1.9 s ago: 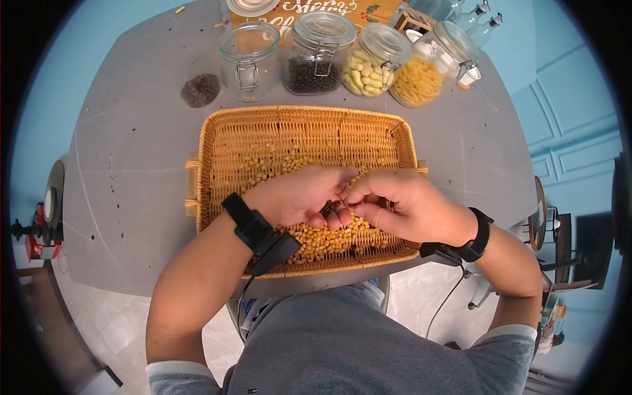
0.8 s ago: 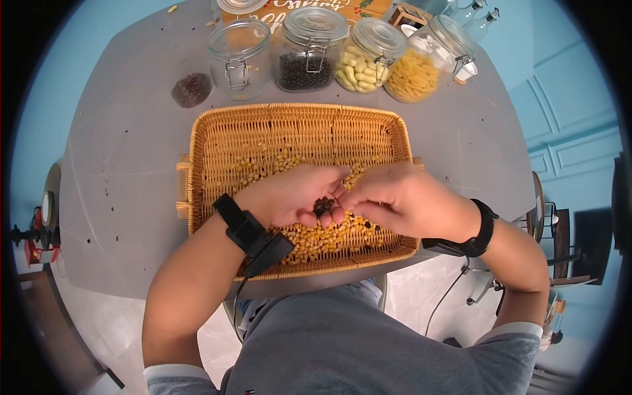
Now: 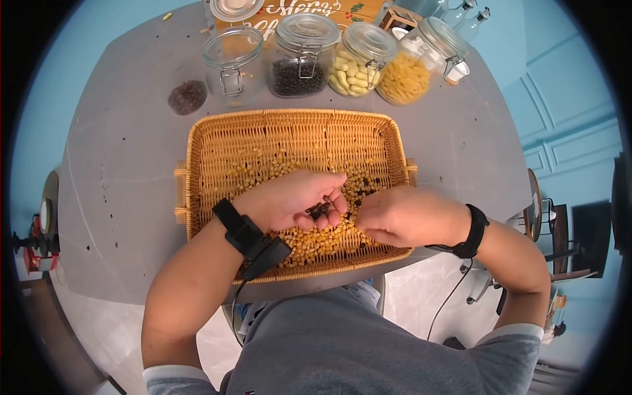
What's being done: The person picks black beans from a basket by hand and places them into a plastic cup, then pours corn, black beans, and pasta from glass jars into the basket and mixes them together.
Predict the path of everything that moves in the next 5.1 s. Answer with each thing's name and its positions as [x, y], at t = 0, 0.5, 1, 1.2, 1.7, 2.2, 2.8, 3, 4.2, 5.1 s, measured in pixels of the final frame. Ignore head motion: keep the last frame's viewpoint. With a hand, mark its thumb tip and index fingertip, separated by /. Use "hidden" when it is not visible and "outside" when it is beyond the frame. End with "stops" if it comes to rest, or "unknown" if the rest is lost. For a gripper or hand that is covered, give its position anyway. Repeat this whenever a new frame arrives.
handful of dark beans: [318, 210] [317, 208] [318, 208] [319, 207] [320, 206] [320, 207] [322, 196] [322, 196] [323, 199] [324, 201]
left hand: [340, 177]/[340, 211] [339, 174]/[340, 207] [339, 173]/[342, 207] [339, 175]/[341, 209] [340, 172]/[342, 205] [339, 172]/[341, 205] [332, 156]/[343, 190] [332, 155]/[344, 189] [333, 159]/[343, 194] [336, 164]/[345, 197]
right hand: [372, 234]/[372, 228] [373, 247]/[369, 241] [375, 228]/[373, 224] [373, 232]/[370, 228] [380, 163]/[373, 155] [382, 140]/[380, 141] [373, 144]/[364, 139] [374, 141]/[365, 138] [382, 179]/[383, 177] [368, 183]/[366, 178]

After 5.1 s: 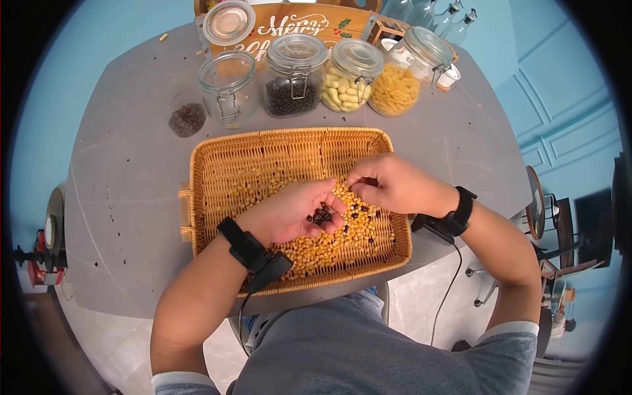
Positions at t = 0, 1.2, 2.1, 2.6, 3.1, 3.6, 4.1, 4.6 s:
right hand: [361, 196]/[359, 192] [366, 210]/[359, 204] [362, 203]/[361, 197] [364, 228]/[362, 224] [349, 212]/[343, 205] [361, 223]/[362, 221] [356, 237]/[353, 230] [345, 225]/[341, 214]

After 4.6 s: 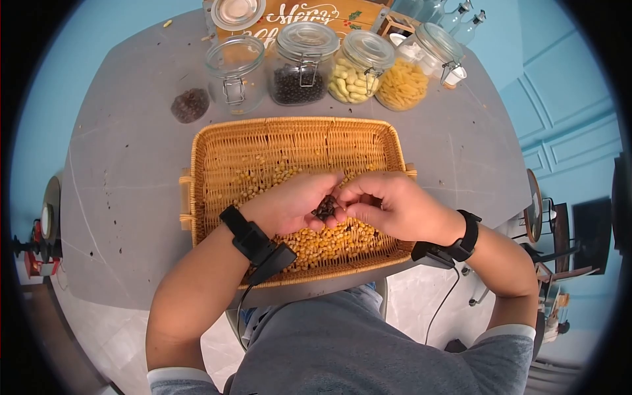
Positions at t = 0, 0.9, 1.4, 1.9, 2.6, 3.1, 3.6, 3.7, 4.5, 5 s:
right hand: [353, 216]/[349, 205] [362, 208]/[354, 198] [395, 218]/[392, 218] [396, 211]/[395, 212] [391, 225]/[394, 224] [374, 211]/[375, 207] [397, 216]/[397, 216] [396, 215]/[397, 215] [385, 215]/[385, 214] [387, 214]/[386, 211]

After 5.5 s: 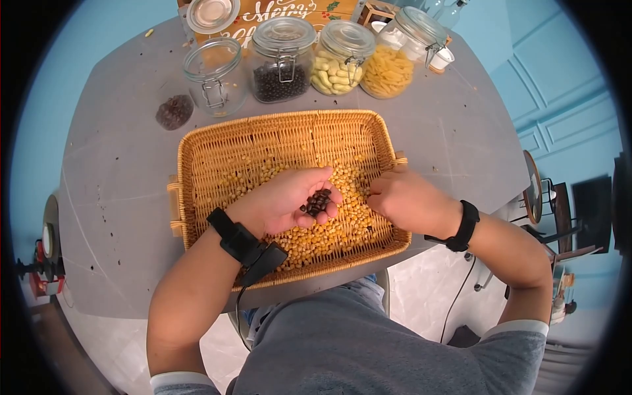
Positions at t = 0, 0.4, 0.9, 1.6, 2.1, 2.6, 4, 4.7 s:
handful of dark beans: [316, 202] [316, 203] [314, 195] [253, 159] [201, 95] [164, 47] hidden hidden
left hand: [327, 168]/[336, 199] [327, 168]/[336, 200] [322, 161]/[332, 192] [248, 117]/[270, 130] [281, 130]/[289, 108] [86, 175]/[107, 155] [166, 161]/[194, 155] [249, 131]/[274, 144]
right hand: [384, 207]/[382, 207] [381, 211]/[382, 212] [381, 231]/[381, 230] [268, 148]/[268, 144] [260, 108]/[233, 113] [161, 30]/[152, 39] [306, 229]/[275, 194] [291, 191]/[281, 182]

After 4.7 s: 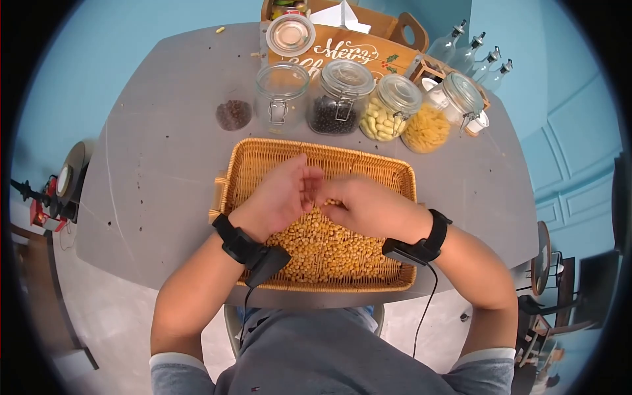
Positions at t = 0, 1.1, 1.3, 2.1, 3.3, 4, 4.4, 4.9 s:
wicker basket: [320, 213] [333, 212] [340, 212] [346, 209] [339, 215] stops
handful of corn kernels: hidden [277, 173] [267, 174] [273, 171] [323, 185] [318, 184] [318, 182] [323, 192]
left hand: [302, 155]/[320, 172] [287, 149]/[285, 166] [276, 148]/[275, 165] [278, 149]/[279, 164] [331, 160]/[331, 175] [325, 159]/[325, 174] [325, 157]/[326, 172] [328, 165]/[336, 177]
right hand: [327, 214]/[320, 205] [433, 228]/[438, 185] [441, 225]/[444, 181] [445, 213]/[447, 175] [389, 248]/[388, 242] [402, 179]/[396, 174] [366, 242]/[360, 203] [361, 211]/[353, 202]

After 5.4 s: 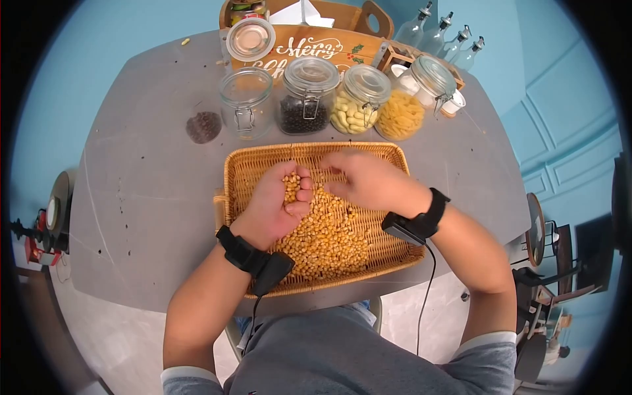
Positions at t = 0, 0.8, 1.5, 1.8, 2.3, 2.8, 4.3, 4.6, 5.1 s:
handful of corn kernels: [291, 187] [296, 184] [325, 191] [321, 194] [293, 76] [243, 83] [246, 123] stops
left hand: [295, 162]/[302, 173] [293, 162]/[301, 168] [330, 154]/[348, 162] [325, 162]/[349, 154] [214, 171]/[240, 165] [228, 171]/[251, 177] [181, 175]/[214, 170] stops
right hand: [326, 191]/[322, 165] [294, 192]/[289, 183] [333, 164]/[319, 158] [333, 169]/[320, 163] [305, 53]/[292, 54] [237, 39]/[231, 50] [255, 238]/[244, 230] [258, 249]/[246, 244] [262, 277]/[253, 272]

